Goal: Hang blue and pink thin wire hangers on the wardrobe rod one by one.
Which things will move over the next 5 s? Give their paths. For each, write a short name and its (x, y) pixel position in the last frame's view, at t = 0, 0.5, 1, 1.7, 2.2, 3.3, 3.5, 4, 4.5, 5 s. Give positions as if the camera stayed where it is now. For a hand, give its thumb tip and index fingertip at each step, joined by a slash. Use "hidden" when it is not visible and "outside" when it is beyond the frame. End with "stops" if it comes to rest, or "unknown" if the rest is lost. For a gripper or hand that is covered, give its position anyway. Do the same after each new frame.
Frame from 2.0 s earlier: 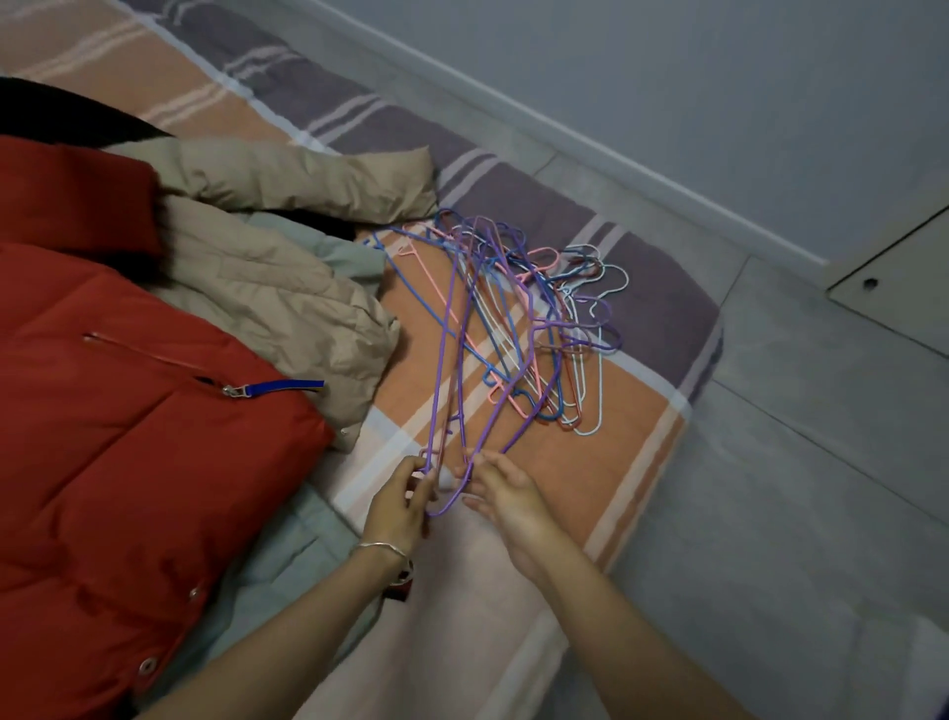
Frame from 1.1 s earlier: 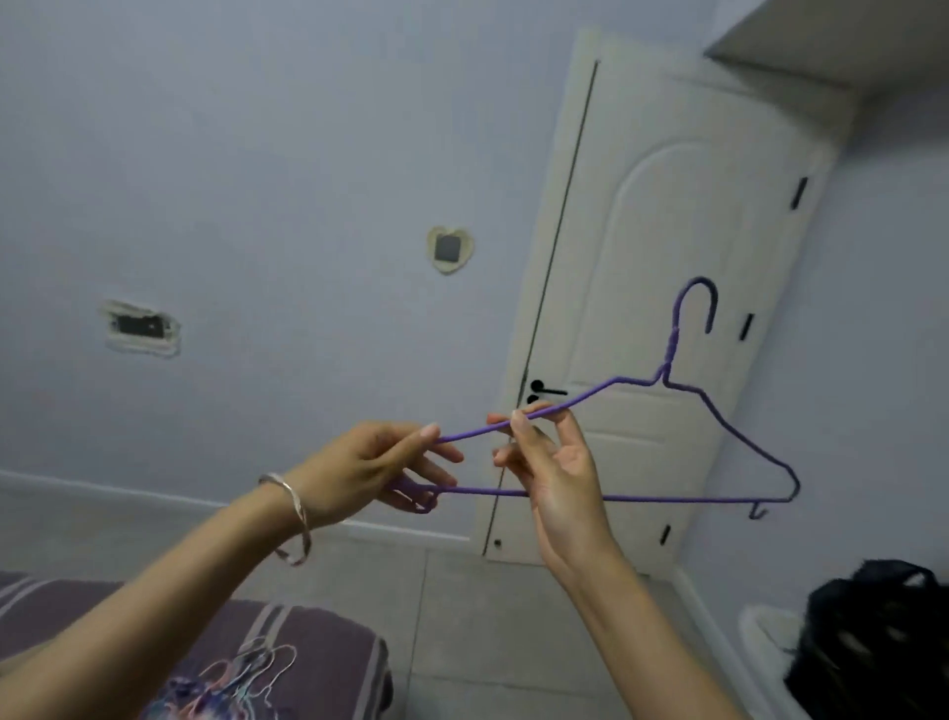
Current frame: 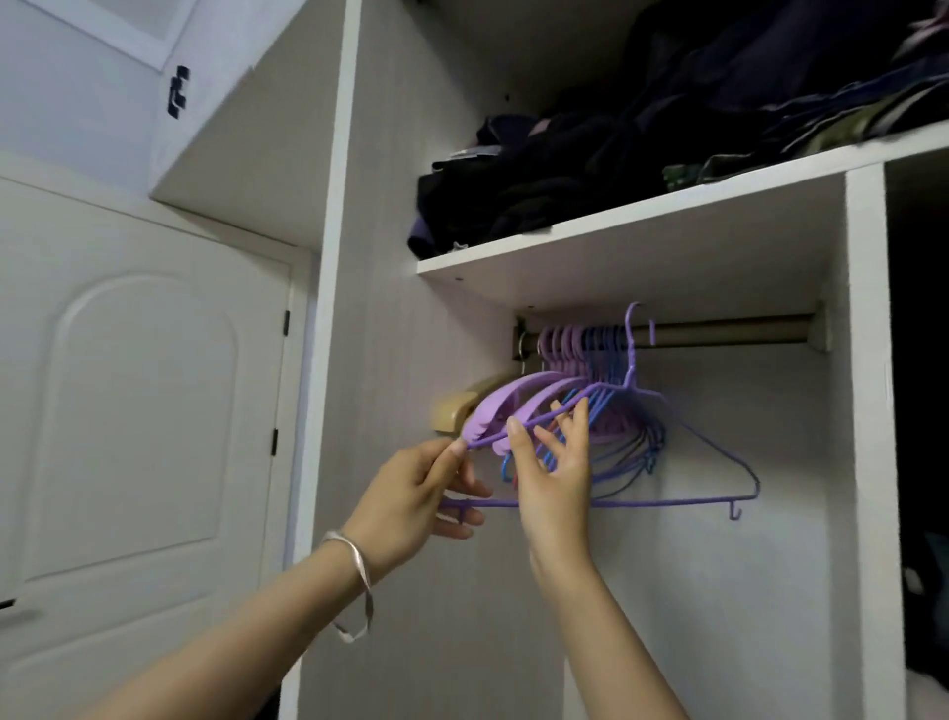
purple wire hanger: (615, 442) (647, 398) (630, 419) (575, 425) hidden hidden hidden hidden hidden hidden
left hand: (463, 438)/(471, 478) (563, 404)/(583, 426) (580, 431)/(596, 446) (364, 455)/(383, 455) outside unknown
right hand: (509, 420)/(577, 386) (579, 383)/(619, 362) (581, 407)/(614, 388) (442, 426)/(494, 377) outside unknown

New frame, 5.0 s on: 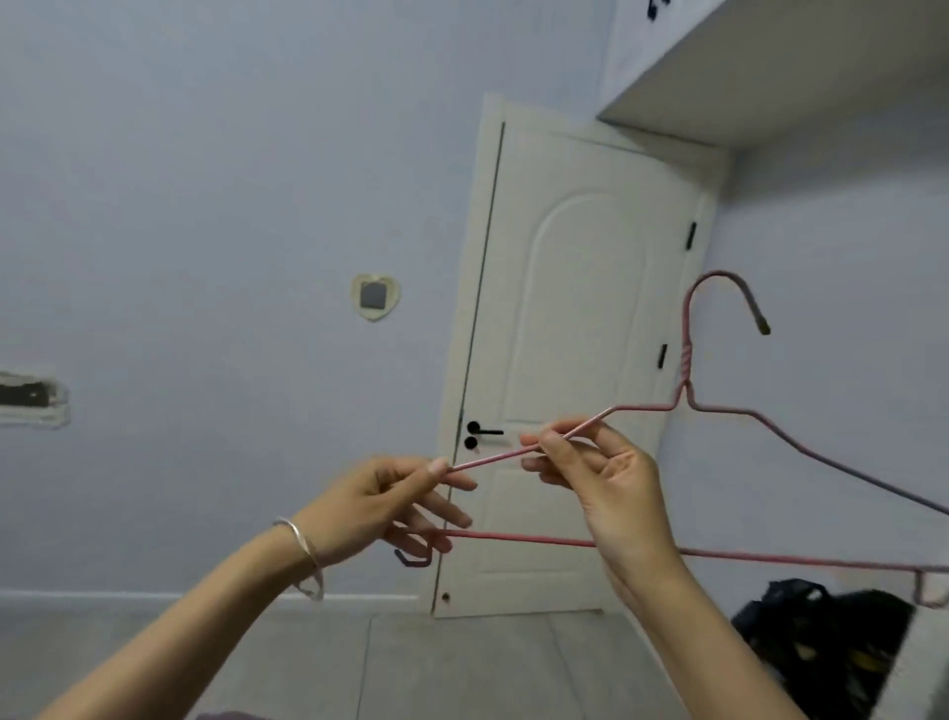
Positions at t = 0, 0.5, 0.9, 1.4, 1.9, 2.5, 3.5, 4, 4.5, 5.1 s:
dusty pink wire hanger: (682, 475) outside outside outside outside outside hidden hidden hidden hidden
left hand: (447, 460)/(476, 486) outside outside outside outside outside (381, 553)/(380, 526) outside outside outside
right hand: (540, 433)/(539, 431) outside outside outside outside outside (478, 521)/(492, 479) outside outside outside

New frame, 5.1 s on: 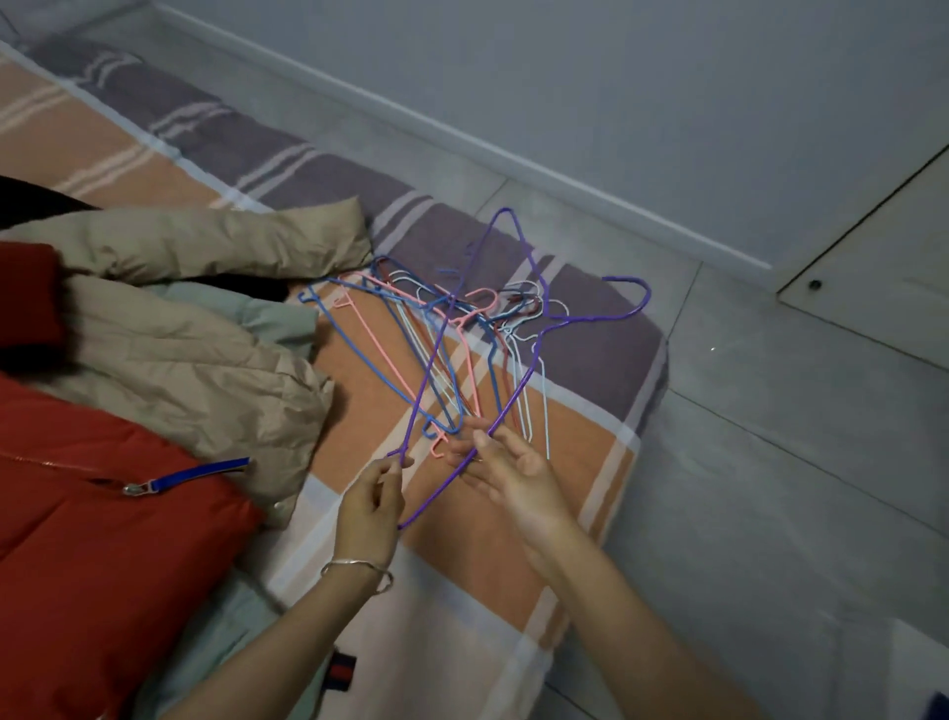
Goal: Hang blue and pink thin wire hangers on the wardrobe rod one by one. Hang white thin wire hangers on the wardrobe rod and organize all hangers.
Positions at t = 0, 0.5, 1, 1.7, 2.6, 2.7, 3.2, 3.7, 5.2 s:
bunch of white wire hangers: (507, 371) (507, 371) hidden hidden hidden hidden hidden hidden (485, 373)

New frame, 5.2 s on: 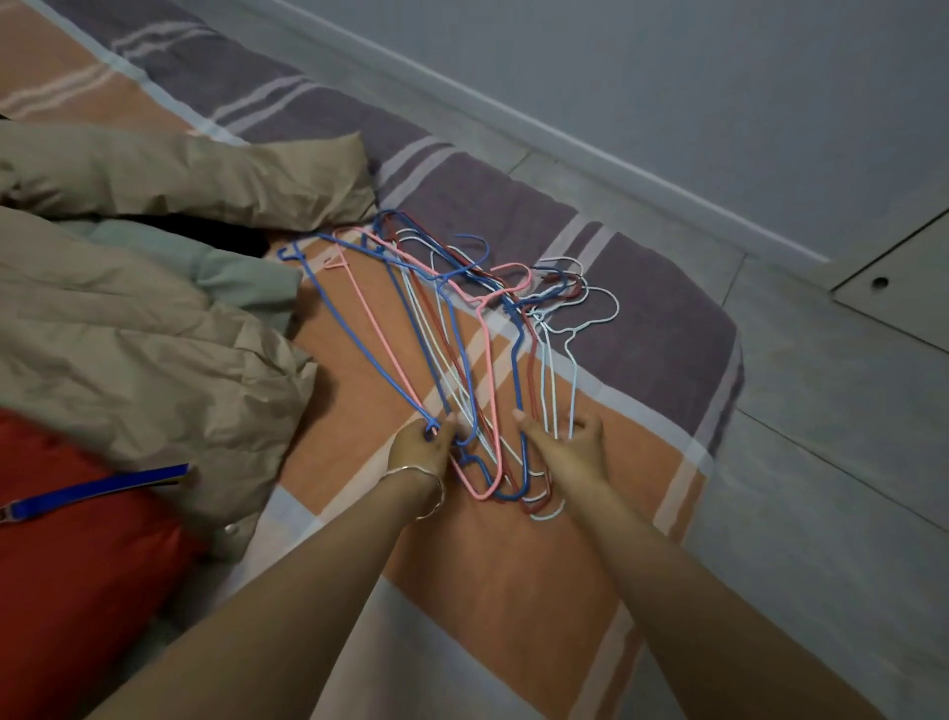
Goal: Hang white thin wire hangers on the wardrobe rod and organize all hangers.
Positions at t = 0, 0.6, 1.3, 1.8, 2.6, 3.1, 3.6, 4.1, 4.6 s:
light blue wire hanger: (397, 324) (440, 485) (529, 479) (368, 420) hidden hidden hidden hidden hidden
bright pink wire hanger: (437, 349) (472, 521) outside outside hidden hidden hidden hidden hidden
dark blue wire hanger: (477, 353) (490, 517) (516, 559) stops
red wire hanger: (495, 364) (499, 516) (501, 541) stops
bunch of white wire hangers: (522, 368) (526, 533) (538, 548) stops
left hand: (459, 414)/(452, 438) (450, 645)/(453, 614) (422, 708)/(456, 669) outside/(229, 563) unknown
right hand: (512, 415)/(562, 413) (500, 667)/(516, 661) outside/(625, 636) outside/(690, 667) unknown

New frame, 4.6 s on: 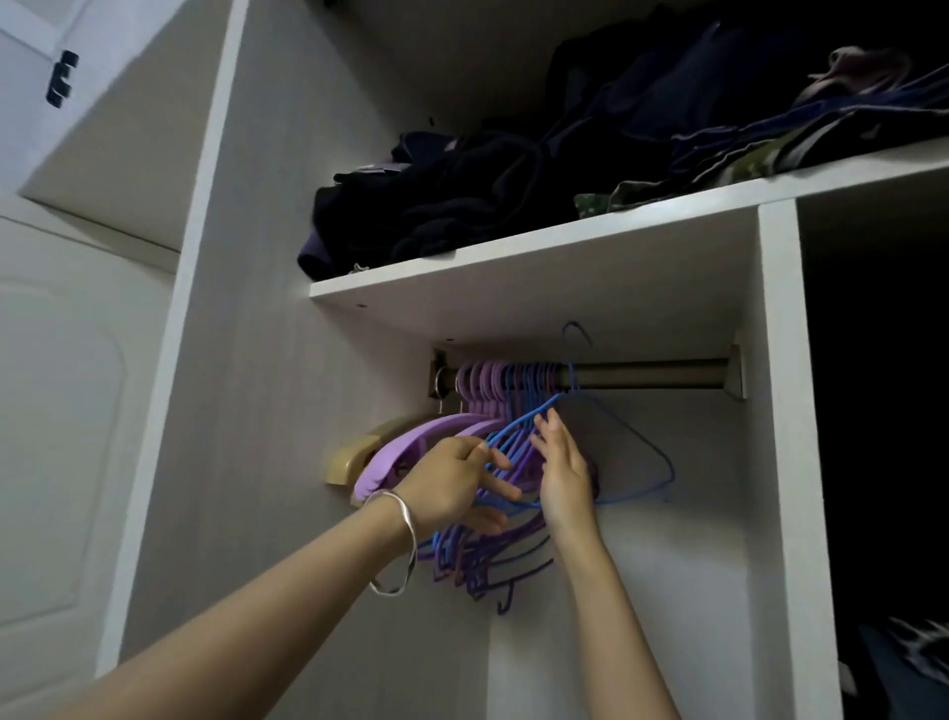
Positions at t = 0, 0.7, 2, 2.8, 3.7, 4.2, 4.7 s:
light blue wire hanger: (571, 448) (531, 483) hidden hidden hidden hidden hidden
left hand: (485, 437)/(507, 467) (475, 499)/(492, 513) unknown
right hand: (550, 423)/(546, 404) (546, 458)/(539, 433) unknown

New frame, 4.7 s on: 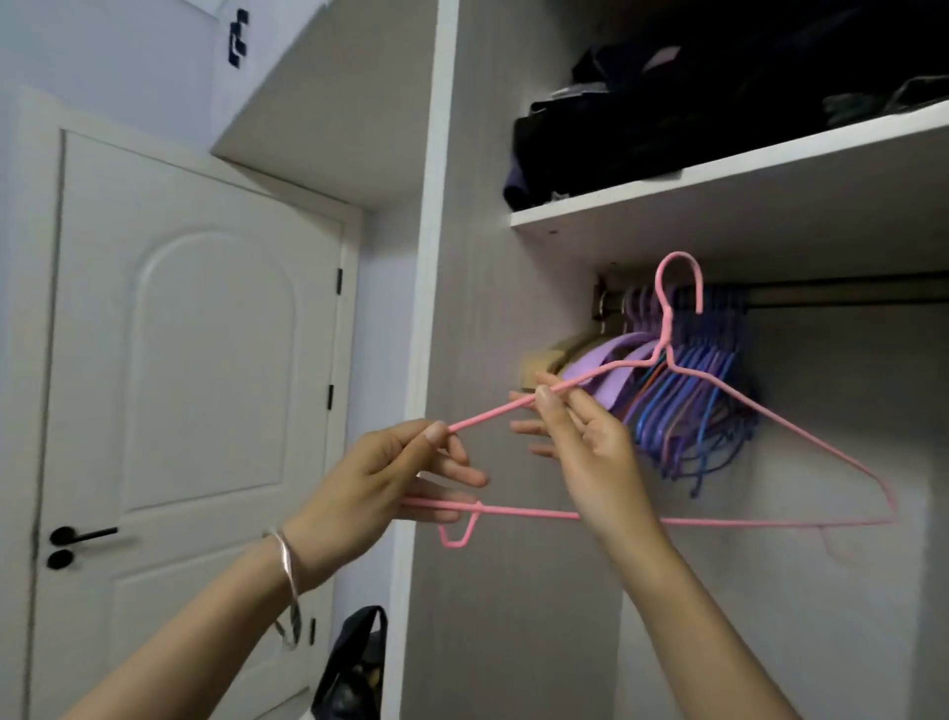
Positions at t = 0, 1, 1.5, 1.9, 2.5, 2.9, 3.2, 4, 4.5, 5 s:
bright pink wire hanger: (660, 438) (807, 354) (789, 365) (774, 393) (696, 416) hidden hidden hidden hidden hidden
left hand: (440, 424)/(461, 465) (695, 350)/(720, 367) (708, 383)/(735, 397) (705, 438)/(720, 439) (274, 485)/(297, 471) outside unknown
right hand: (535, 389)/(527, 372) (754, 334)/(732, 330) (720, 358)/(721, 347) (729, 400)/(744, 381) (412, 421)/(432, 375) outside unknown

